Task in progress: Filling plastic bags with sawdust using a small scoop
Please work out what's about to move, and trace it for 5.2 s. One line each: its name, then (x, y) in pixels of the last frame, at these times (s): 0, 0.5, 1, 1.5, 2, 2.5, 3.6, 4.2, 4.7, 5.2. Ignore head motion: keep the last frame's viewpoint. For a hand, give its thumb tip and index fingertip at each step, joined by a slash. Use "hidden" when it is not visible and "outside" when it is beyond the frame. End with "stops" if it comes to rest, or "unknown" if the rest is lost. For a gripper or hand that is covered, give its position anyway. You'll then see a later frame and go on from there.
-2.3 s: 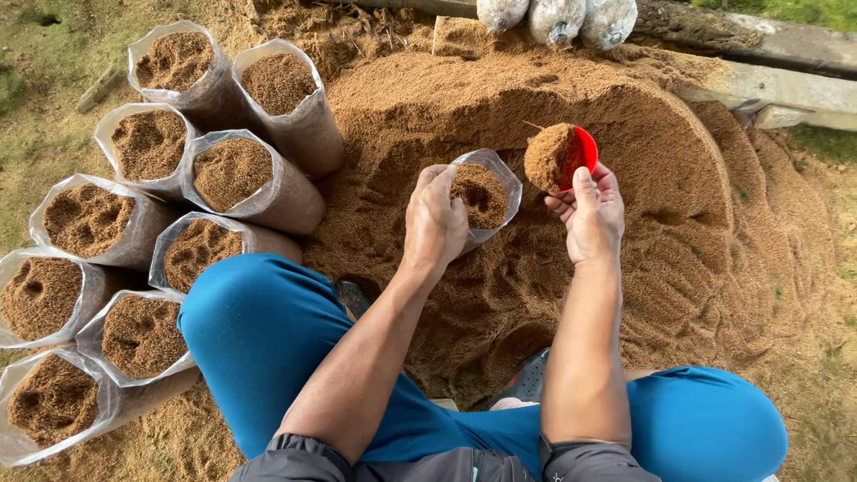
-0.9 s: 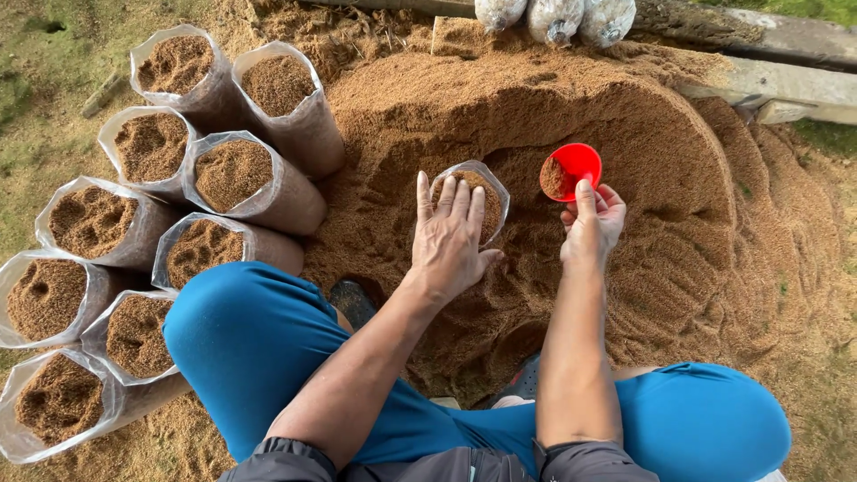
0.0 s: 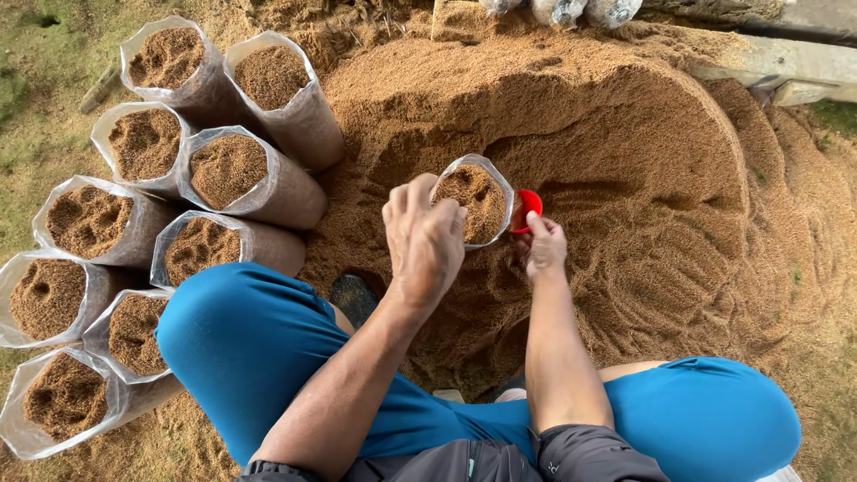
red plastic funnel scoop: (525, 210) (539, 164) (511, 164) (536, 151) (561, 192) (535, 229) hidden hidden hidden (521, 247)
clear plastic bag of sawdust: (473, 202) (475, 196) (475, 197) (477, 191) (475, 191) (477, 198) (467, 201) (467, 203) (450, 206) (461, 200)
left hand: (460, 206)/(455, 217) (444, 202)/(449, 176) (445, 201)/(451, 177) (519, 231)/(479, 199) (504, 215)/(465, 185) (464, 194)/(448, 194) (422, 202)/(422, 203) (437, 194)/(422, 186) (409, 199)/(411, 205) (416, 190)/(418, 204)
right hand: (528, 211)/(538, 216) (549, 167)/(566, 158) (496, 192)/(538, 167) (539, 166)/(573, 157) (568, 195)/(583, 208) (554, 223)/(580, 231) (480, 228)/(468, 216) (512, 182)/(507, 172) (495, 196)/(493, 194) (512, 192)/(506, 191)

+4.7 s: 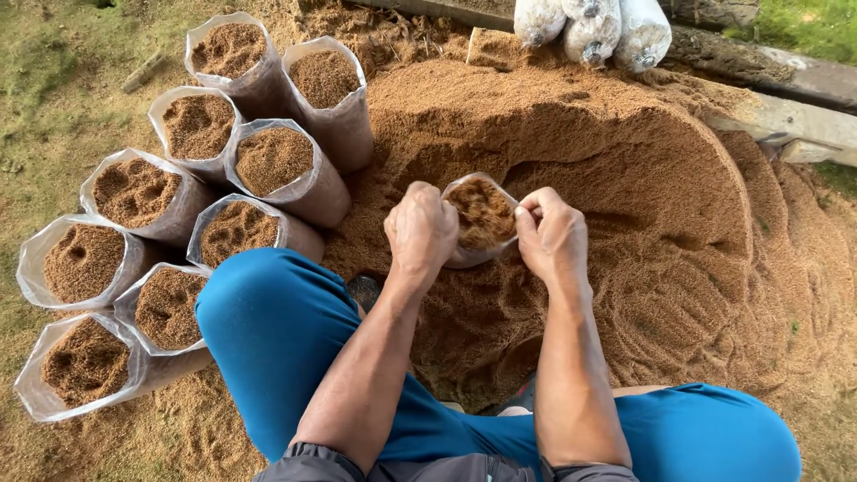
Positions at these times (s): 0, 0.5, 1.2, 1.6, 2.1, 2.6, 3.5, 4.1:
clear plastic bag of sawdust: (479, 217) (492, 212) (493, 218) (490, 218) (470, 185) outside (187, 434) (191, 409)
left hand: (441, 206)/(442, 212) (450, 197)/(450, 211) (462, 224)/(466, 236) (465, 229)/(472, 242) (420, 179)/(432, 176) outside (158, 449)/(184, 464) (163, 424)/(183, 413)
right hand: (524, 212)/(521, 210) (541, 210)/(535, 208) (528, 216)/(532, 219) (526, 218)/(533, 217) (529, 150)/(533, 169) (174, 313)/(189, 361) (217, 395)/(233, 388) (206, 378)/(212, 385)

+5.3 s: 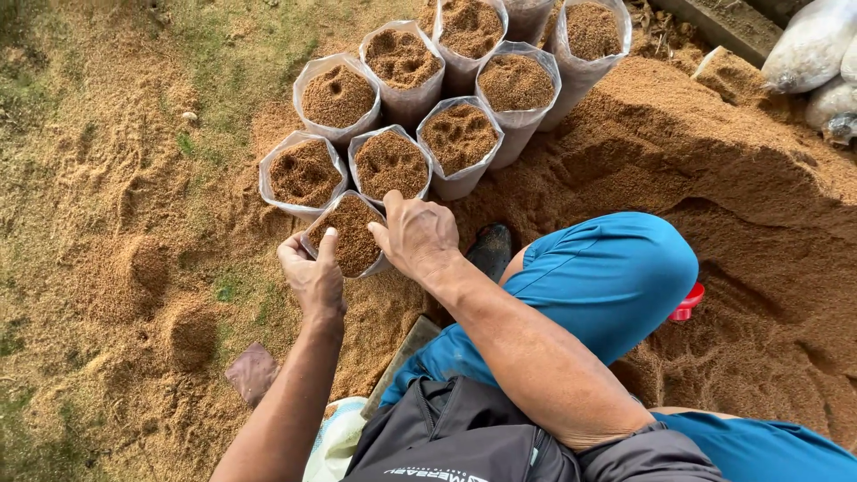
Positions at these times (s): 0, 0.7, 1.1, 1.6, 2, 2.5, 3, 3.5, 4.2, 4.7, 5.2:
clear plastic bag of sawdust: (348, 236) (314, 213) stops
clear plastic bag: hidden hidden hidden outside outside outside outside outside (856, 459) (791, 278) (838, 251)
left hand: (332, 228)/(304, 235) (305, 225)/(262, 215) (488, 229)/(451, 147) (843, 243)/(826, 202) (802, 253)/(785, 226) (761, 241)/(759, 221) (757, 244)/(754, 227) (765, 252)/(760, 234) (772, 295)/(758, 278) (716, 261)/(707, 260) (762, 234)/(743, 248)
right hand: (370, 220)/(396, 219) (681, 153)/(718, 132) outside outside outside outside outside outside outside outside (663, 459)/(685, 465)

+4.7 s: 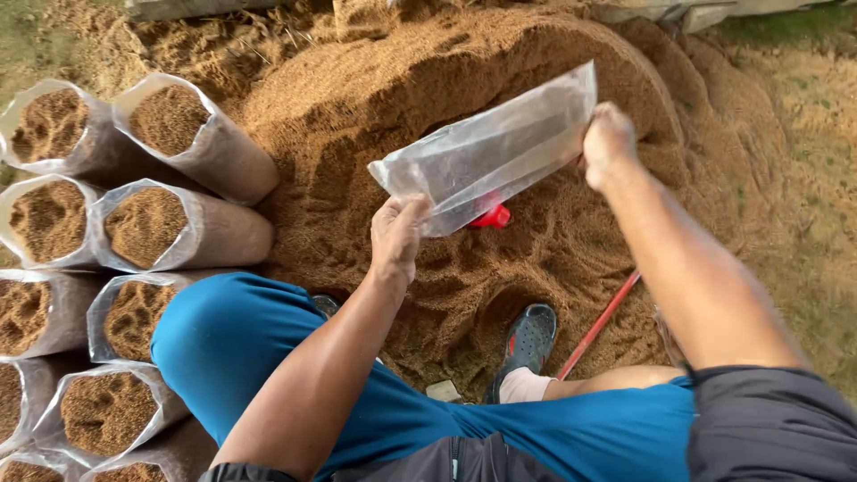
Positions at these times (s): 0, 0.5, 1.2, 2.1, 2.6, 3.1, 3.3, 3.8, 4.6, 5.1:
clear plastic bag: (485, 154) (431, 172) (422, 155) (417, 214) (429, 235) (422, 240) (424, 239) (427, 233) (417, 209) (415, 207)
red metal crowbar: (601, 320) (603, 328) (610, 361) (647, 330) stops
left hand: (426, 203)/(421, 207) (406, 181)/(412, 197) (401, 163)/(412, 184) (411, 218)/(421, 208) (415, 227)/(408, 221) (379, 199)/(393, 213) (381, 208)/(394, 220) (382, 211)/(392, 216) (422, 209)/(414, 218) (399, 217)/(405, 216)
right hand: (592, 112)/(582, 115) (598, 292)/(615, 277) (622, 344)/(626, 341) (415, 200)/(442, 152) (459, 189)/(449, 186) (436, 210)/(426, 211) (443, 213)/(431, 208) (459, 210)/(446, 198) (461, 190)/(462, 184) (470, 190)/(457, 187)

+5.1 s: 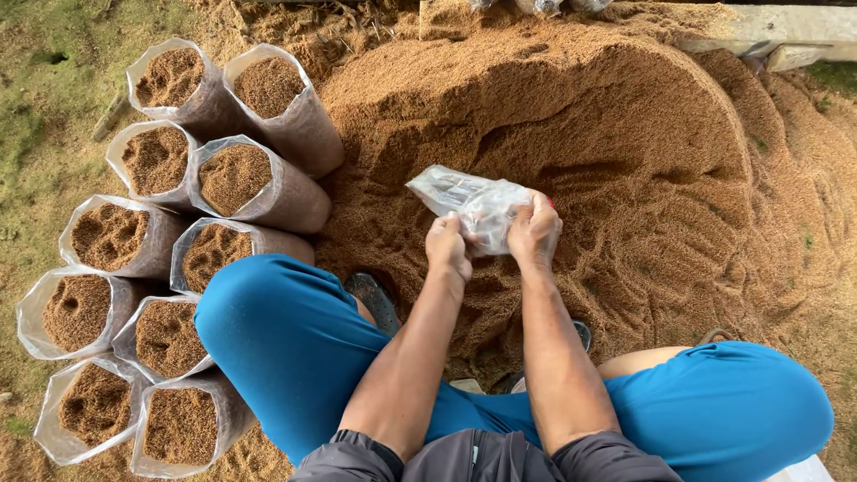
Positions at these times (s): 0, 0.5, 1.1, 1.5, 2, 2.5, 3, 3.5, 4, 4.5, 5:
red plastic funnel scoop: (550, 204) (550, 204) (550, 204) (550, 204) (550, 204) (550, 204) (550, 204) (550, 204) (550, 204) (563, 208) (558, 222)
clear plastic bag: (474, 208) (483, 213) (483, 220) (479, 203) (419, 145) (398, 112) (383, 71) (384, 77) (431, 99) (472, 158) (476, 168)
left hand: (454, 215)/(459, 215) (477, 217)/(478, 223) (464, 226)/(465, 202) (456, 215)/(464, 192) (389, 144)/(396, 123) (360, 122)/(368, 78) (342, 94)/(330, 39) (347, 99)/(334, 44) (402, 114)/(413, 67) (444, 171)/(451, 139) (455, 184)/(453, 153)
right hand: (530, 199)/(517, 195) (509, 205)/(523, 186) (508, 206)/(519, 183) (474, 210)/(463, 201) (474, 153)/(478, 150) (460, 199)/(466, 173) (417, 151)/(429, 144) (468, 193)/(478, 180) (438, 204)/(439, 178) (553, 203)/(585, 196) (549, 218)/(568, 215)

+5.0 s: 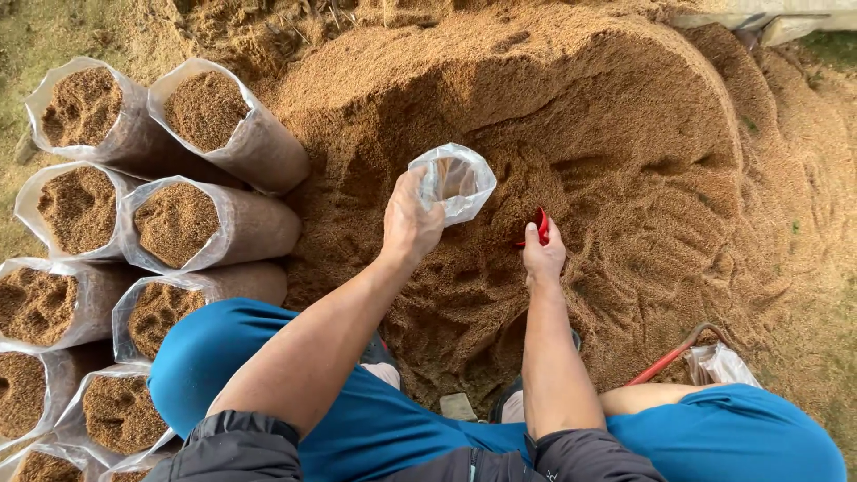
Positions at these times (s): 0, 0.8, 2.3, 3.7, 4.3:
red plastic funnel scoop: (540, 229) (533, 162) (546, 184) (537, 187) (552, 196)
left hand: (431, 203)/(426, 167) (447, 200)/(442, 161) (441, 190)/(439, 155) (427, 204)/(431, 170) (426, 206)/(423, 186)
right hand: (530, 222)/(548, 216) (542, 169)/(561, 160) (545, 190)/(549, 185) (517, 176)/(538, 177) (483, 175)/(484, 157)

